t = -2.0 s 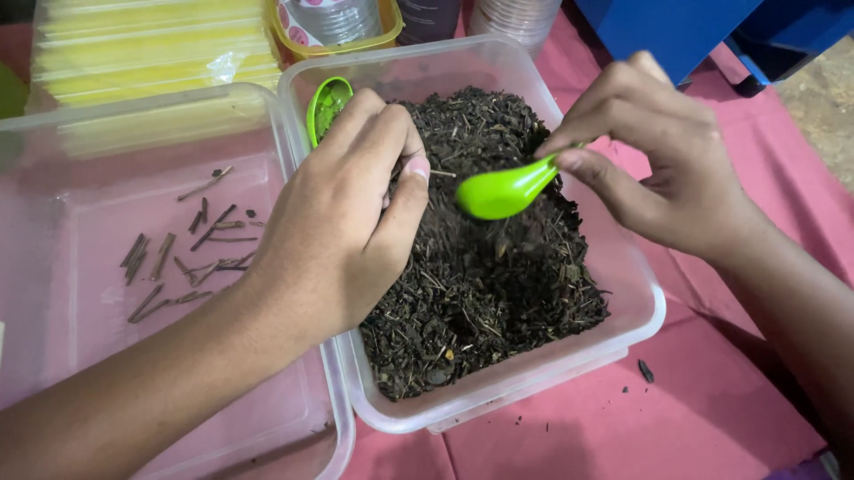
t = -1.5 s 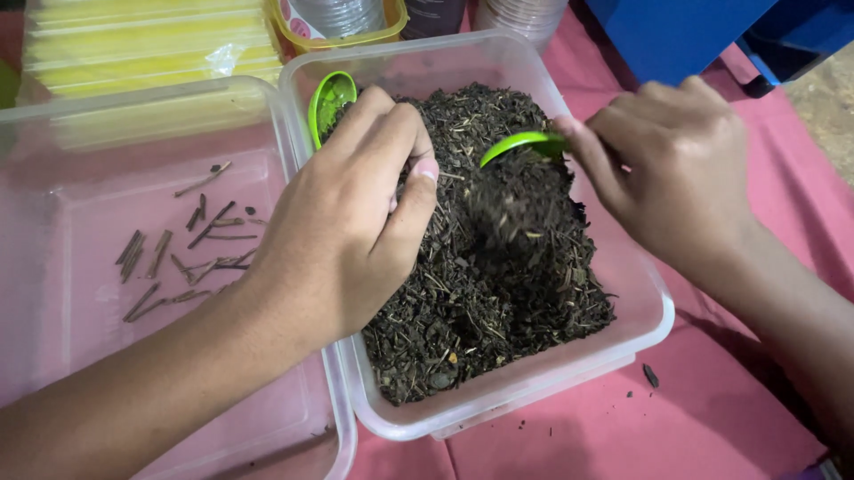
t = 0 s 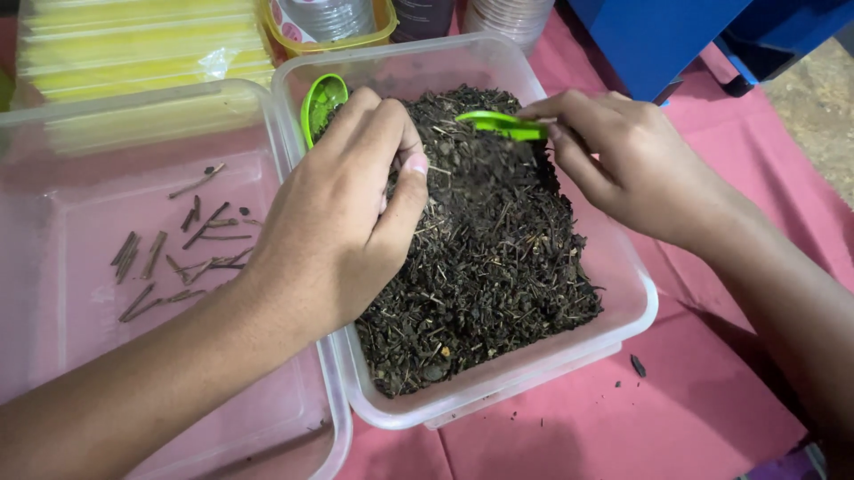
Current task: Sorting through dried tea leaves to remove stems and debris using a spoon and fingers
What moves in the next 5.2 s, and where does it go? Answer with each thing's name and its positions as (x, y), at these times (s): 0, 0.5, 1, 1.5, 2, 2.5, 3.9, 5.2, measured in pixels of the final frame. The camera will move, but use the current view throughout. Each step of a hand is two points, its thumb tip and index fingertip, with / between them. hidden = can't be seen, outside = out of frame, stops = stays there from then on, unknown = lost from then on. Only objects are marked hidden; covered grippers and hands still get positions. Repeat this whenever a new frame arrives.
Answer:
green plastic spoon: (520, 128) (502, 142) (502, 121) (475, 148) (466, 180) (527, 179) (486, 140) (472, 120)
thin light brown tea stem: (436, 168) (423, 151) (423, 154) (421, 151) (406, 138) stops
left hand: (416, 168)/(412, 173) (395, 160)/(395, 165) (395, 160)/(395, 166) (395, 155)/(394, 167) (380, 142)/(379, 159) (380, 138)/(380, 160) (382, 148)/(382, 160) (380, 140)/(383, 150)
right hand: (554, 129)/(527, 118) (559, 140)/(522, 125) (546, 146)/(514, 112) (507, 156)/(468, 131) (526, 172)/(480, 159) (585, 150)/(548, 152) (536, 148)/(501, 124) (509, 85)/(477, 105)

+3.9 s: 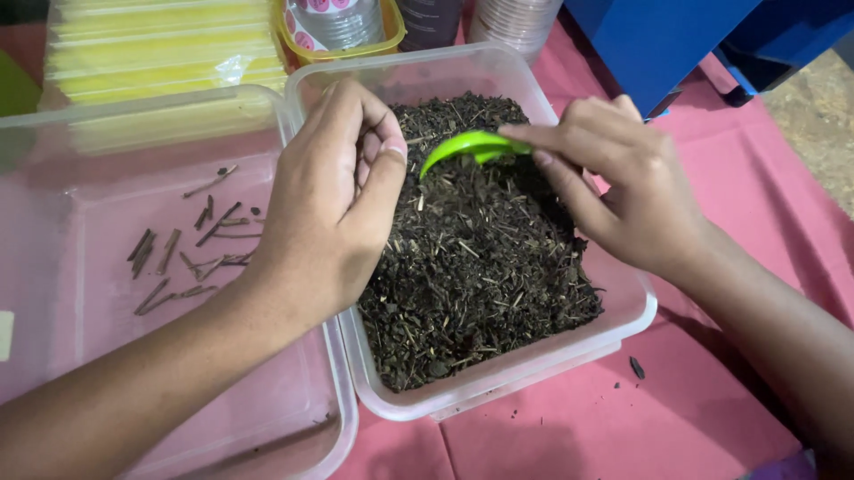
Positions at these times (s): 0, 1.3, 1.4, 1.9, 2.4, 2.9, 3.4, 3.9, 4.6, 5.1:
green plastic spoon: (491, 144) (478, 124) (480, 140) (502, 96) (493, 120) (498, 129) (497, 136) (518, 126) (550, 100) (533, 111)
left hand: (393, 149)/(392, 160) (391, 142)/(394, 151) (389, 139)/(392, 150) (388, 146)/(390, 155) (389, 144)/(389, 152) (382, 141)/(385, 150) (391, 145)/(390, 150) (389, 127)/(389, 150) (394, 142)/(397, 156) (393, 145)/(397, 159)
right hand: (539, 152)/(506, 129) (514, 91)/(483, 111) (518, 100)/(491, 120) (556, 69)/(526, 81) (520, 113)/(535, 138) (520, 106)/(537, 148) (540, 115)/(520, 130) (589, 117)/(547, 120) (587, 106)/(577, 79) (565, 143)/(552, 107)

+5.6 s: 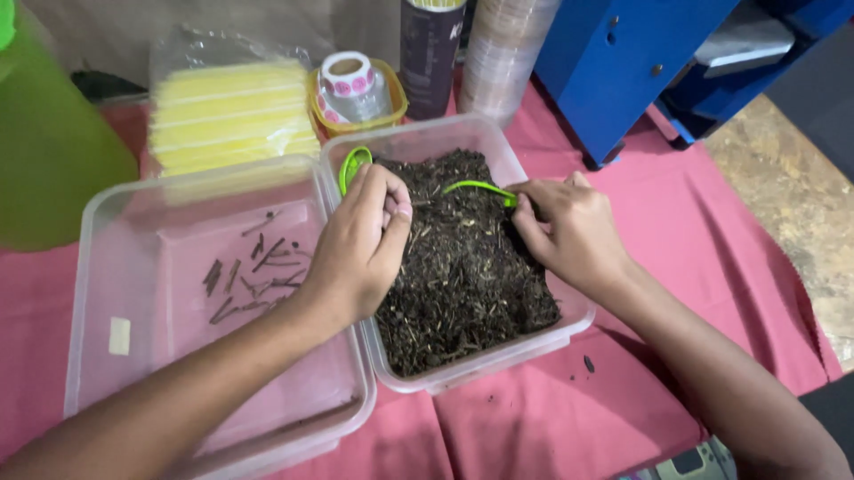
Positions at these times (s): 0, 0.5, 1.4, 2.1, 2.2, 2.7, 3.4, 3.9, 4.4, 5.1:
green plastic spoon: (494, 191) (491, 193) (491, 201) (499, 252) (494, 257) (486, 200) (466, 239) (496, 234) (517, 230) (526, 185)
right hand: (522, 199)/(509, 194) (533, 202)/(510, 193) (524, 201)/(507, 196) (527, 226)/(508, 228) (516, 237)/(501, 232) (512, 205)/(499, 185) (495, 239)/(482, 228) (529, 213)/(511, 210) (536, 201)/(522, 206) (549, 173)/(541, 173)

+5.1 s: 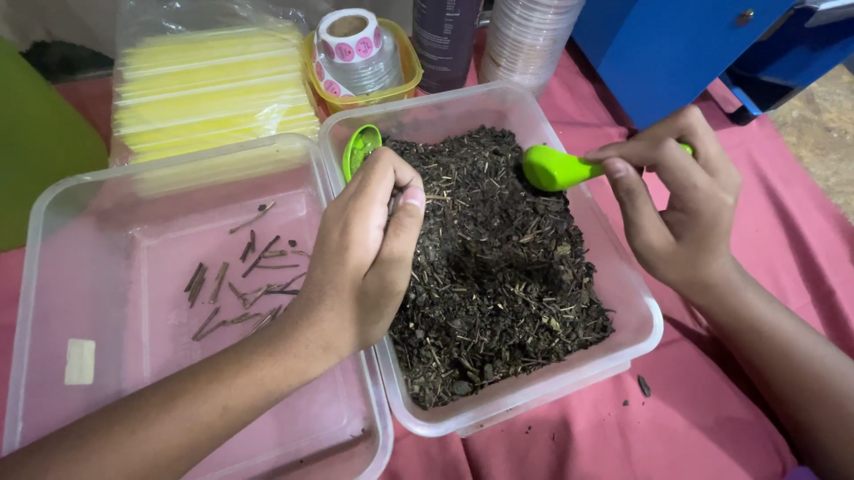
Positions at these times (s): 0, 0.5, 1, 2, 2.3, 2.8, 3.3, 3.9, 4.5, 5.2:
green plastic spoon: (576, 168) (514, 209) (540, 291) (491, 286) (508, 206) (488, 263) (544, 167) (501, 218) (492, 229) (510, 209)
right hand: (611, 152)/(597, 152) (548, 234)/(531, 195) (578, 270)/(556, 263) (545, 276)/(515, 264) (550, 212)/(534, 196) (545, 249)/(518, 256) (577, 173)/(570, 164) (544, 223)/(525, 206) (539, 241)/(514, 217) (558, 204)/(531, 195)

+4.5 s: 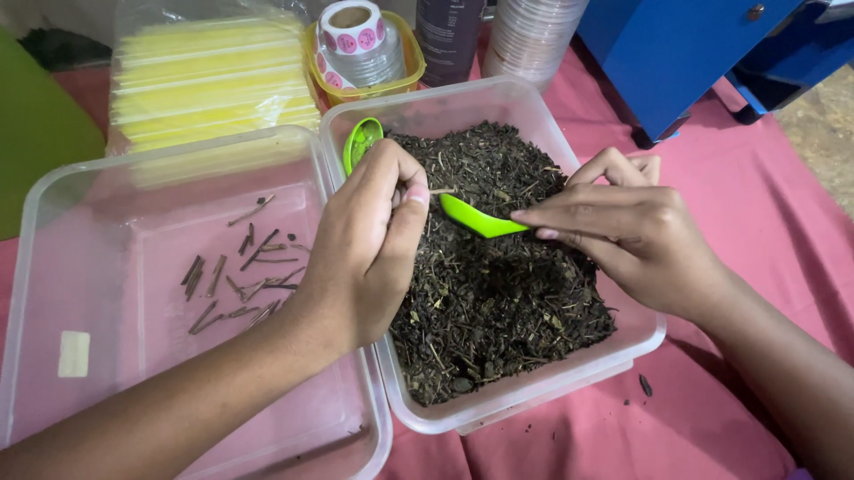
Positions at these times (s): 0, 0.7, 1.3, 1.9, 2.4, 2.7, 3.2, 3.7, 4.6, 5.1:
green plastic spoon: (496, 225) (514, 205) (504, 248) (550, 273) (547, 202) (524, 235) (524, 245) (531, 276) stops
thin light brown tea stem: (440, 192) (440, 193) (446, 192) (447, 192) (449, 194) (467, 223) (480, 229) (484, 226) hidden hidden
left hand: (422, 186)/(418, 207) (421, 187)/(416, 209) (429, 196)/(425, 204) (432, 197)/(427, 209) (431, 201)/(427, 209) (451, 224)/(444, 231) (466, 232)/(464, 234) (471, 229)/(465, 230) (427, 260)/(404, 257) (190, 341)/(173, 358)
right hand: (544, 238)/(518, 213) (563, 201)/(536, 190) (552, 232)/(526, 227) (584, 228)/(563, 240) (597, 177)/(593, 174) (566, 211)/(553, 213) (538, 225)/(552, 218) (505, 220)/(515, 218) (460, 253)/(486, 245) (260, 307)/(264, 303)

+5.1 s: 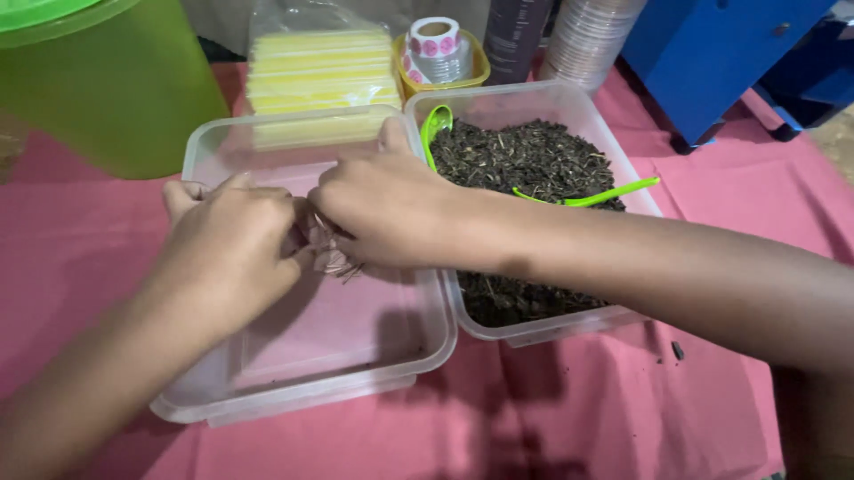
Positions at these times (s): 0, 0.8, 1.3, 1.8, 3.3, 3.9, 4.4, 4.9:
green plastic spoon: (584, 201) (584, 201) (584, 201) (610, 160) (625, 125) (605, 139) (612, 127) (603, 138)
left hand: (300, 244)/(285, 257) (316, 231)/(295, 240) (458, 194)/(460, 166) (559, 177)/(565, 157) (485, 114)/(500, 116) (512, 143)/(519, 131) (527, 172)/(536, 164) (481, 275)/(478, 281)
right hand: (355, 225)/(357, 224) (372, 167)/(390, 168) (588, 192)/(621, 174) (599, 178)/(618, 167) (653, 147)/(664, 173) (624, 159)/(638, 171) (641, 140)/(652, 152) (633, 151)/(646, 163)

